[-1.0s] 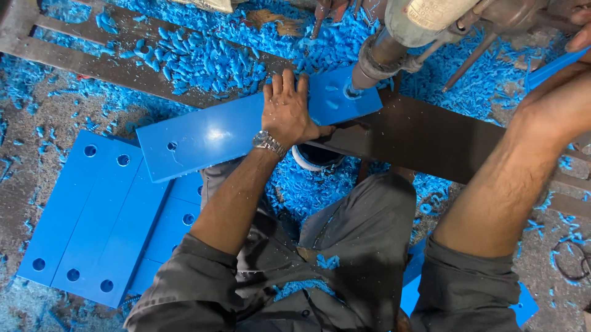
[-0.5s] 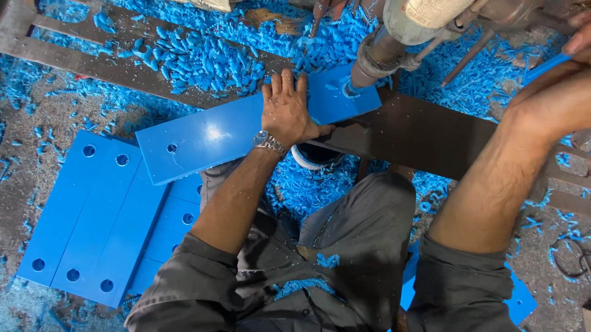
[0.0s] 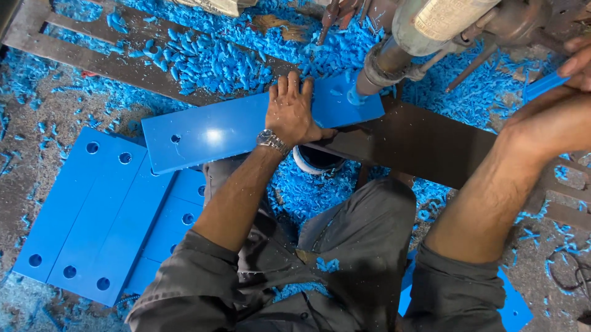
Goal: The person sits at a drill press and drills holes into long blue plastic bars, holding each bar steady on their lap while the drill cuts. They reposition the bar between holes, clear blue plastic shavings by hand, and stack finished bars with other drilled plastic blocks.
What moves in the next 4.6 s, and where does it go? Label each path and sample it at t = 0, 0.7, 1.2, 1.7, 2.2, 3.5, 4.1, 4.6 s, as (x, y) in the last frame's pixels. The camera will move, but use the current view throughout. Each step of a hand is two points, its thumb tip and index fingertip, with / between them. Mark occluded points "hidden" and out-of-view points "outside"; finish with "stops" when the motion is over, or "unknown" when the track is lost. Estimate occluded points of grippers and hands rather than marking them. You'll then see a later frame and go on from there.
long blue plastic bar: (262, 122) (260, 125) (263, 124) (262, 122) (265, 126) (269, 126) (257, 161) (286, 208)
metal drill press feed handle: (550, 41) (542, 45) (543, 44) (545, 43) (542, 51) hidden (480, 77) (463, 74)
left hand: (332, 135)/(305, 79) (330, 136)/(305, 79) (331, 136)/(305, 78) (331, 136)/(305, 77) (331, 136)/(305, 77) (335, 137)/(309, 81) (323, 170)/(299, 116) (345, 236)/(344, 176)
right hand: outside/(571, 81) outside/(567, 92) outside/(563, 103) outside/(559, 101) (572, 100)/(555, 98) unknown

